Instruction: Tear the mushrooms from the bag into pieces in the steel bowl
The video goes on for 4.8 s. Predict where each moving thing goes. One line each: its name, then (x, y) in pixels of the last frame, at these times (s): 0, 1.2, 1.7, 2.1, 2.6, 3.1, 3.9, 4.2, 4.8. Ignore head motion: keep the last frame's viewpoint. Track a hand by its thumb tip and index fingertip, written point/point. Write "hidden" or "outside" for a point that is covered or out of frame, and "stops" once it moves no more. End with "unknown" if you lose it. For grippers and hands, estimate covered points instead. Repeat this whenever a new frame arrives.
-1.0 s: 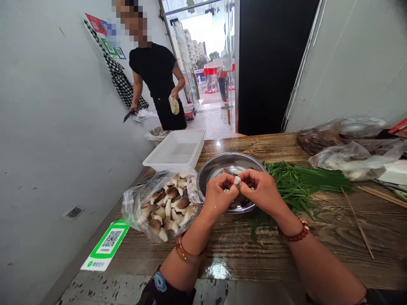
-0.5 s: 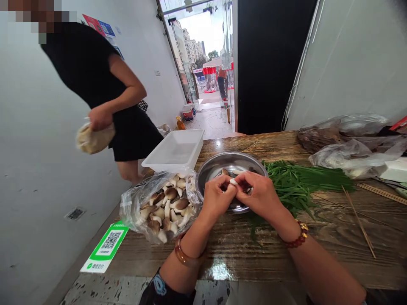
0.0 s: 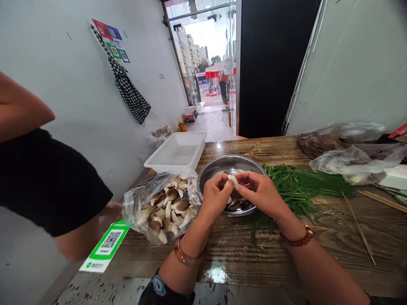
brown-capped oyster mushroom: hidden hidden hidden hidden (182, 181) (198, 178) (236, 172) (237, 174) (232, 178)
left hand: (233, 183)/(234, 185) (228, 181)/(230, 178) (191, 181)/(195, 178) (176, 198)/(182, 197) (181, 195)/(184, 193) unknown
right hand: (236, 186)/(233, 182) (243, 180)/(239, 176) (243, 180)/(240, 176) (242, 181)/(239, 177) (241, 177)/(236, 174) (240, 173)/(235, 171) (241, 179)/(236, 173) (241, 180)/(238, 177) (237, 184)/(233, 180)

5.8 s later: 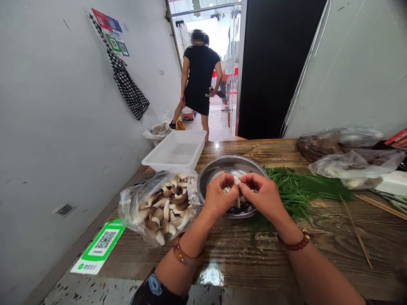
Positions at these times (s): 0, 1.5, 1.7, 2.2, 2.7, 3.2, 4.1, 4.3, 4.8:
brown-capped oyster mushroom: (237, 181) (237, 185) (238, 186) (242, 189) (236, 192) hidden hidden hidden hidden
brown-capped oyster mushroom: hidden hidden hidden hidden hidden hidden (171, 195) (167, 198) (224, 212)
left hand: (239, 187)/(237, 185) (237, 191)/(239, 192) (238, 192)/(239, 192) (240, 191)/(239, 190) (224, 175)/(227, 174) (181, 179)/(184, 178) (169, 197)/(173, 199) (162, 196)/(169, 196) (216, 229)/(224, 219)
right hand: (241, 185)/(239, 186) (242, 190)/(240, 191) (241, 191)/(240, 192) (246, 190)/(244, 188) (248, 177)/(244, 173) (246, 180)/(243, 176) (244, 184)/(240, 179) (241, 186)/(238, 182) (231, 209)/(226, 198)

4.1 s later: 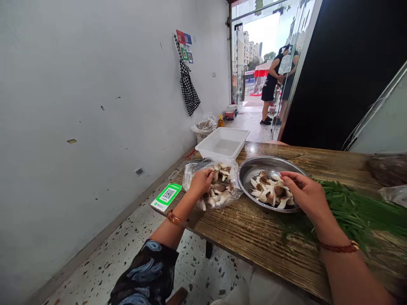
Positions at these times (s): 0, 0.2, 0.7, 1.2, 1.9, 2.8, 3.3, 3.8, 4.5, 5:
brown-capped oyster mushroom: (215, 174) (216, 172) (263, 192) (268, 191) (271, 171) (273, 179) (275, 176) (274, 180) hidden hidden
left hand: (214, 174)/(216, 177) (214, 169)/(216, 172) (254, 202)/(264, 196) (268, 196)/(271, 193) (271, 176)/(273, 177) (272, 181)/(274, 183) (273, 183)/(274, 182) (274, 181)/(273, 183) (265, 171)/(265, 168) (237, 214)/(240, 211)
right hand: (285, 179)/(280, 176) (281, 180)/(278, 177) (272, 190)/(266, 184) (272, 197)/(267, 189) (275, 178)/(272, 166) (277, 183)/(274, 176) (275, 184)/(275, 172) (276, 185)/(273, 175) (285, 173)/(281, 166) (305, 232)/(306, 246)

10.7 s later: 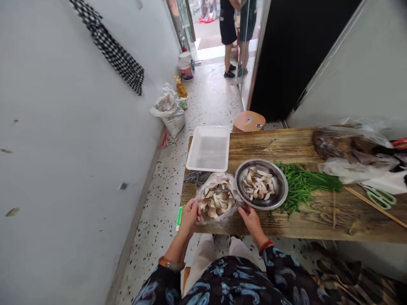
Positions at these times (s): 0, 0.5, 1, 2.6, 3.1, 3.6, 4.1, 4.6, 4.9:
left hand: (200, 201)/(202, 200) (191, 198)/(196, 197) (192, 194)/(199, 192) (207, 228)/(203, 214) unknown
right hand: (239, 208)/(241, 204) (231, 201)/(228, 201) (242, 216)/(240, 216) (240, 225)/(232, 217) unknown

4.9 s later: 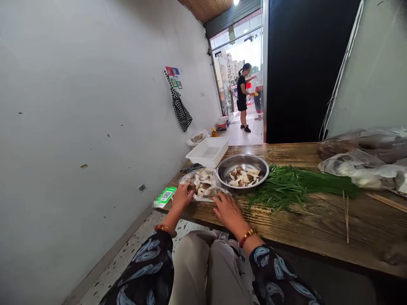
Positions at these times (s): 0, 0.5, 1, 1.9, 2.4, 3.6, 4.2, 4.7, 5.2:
brown-capped oyster mushroom: hidden (189, 191) (208, 173) (239, 164) (238, 168) stops
left hand: (191, 192)/(192, 187) (187, 193)/(187, 192) (206, 173)/(205, 167) (239, 165)/(240, 165) (236, 171)/(239, 171) (238, 171)/(239, 174) (235, 169)/(237, 171) (238, 169)/(237, 171) (238, 172)/(238, 170)
right hand: (216, 211)/(212, 201) (217, 212)/(214, 204) (216, 206)/(212, 197) (242, 166)/(242, 165) (240, 171)/(239, 170) stops

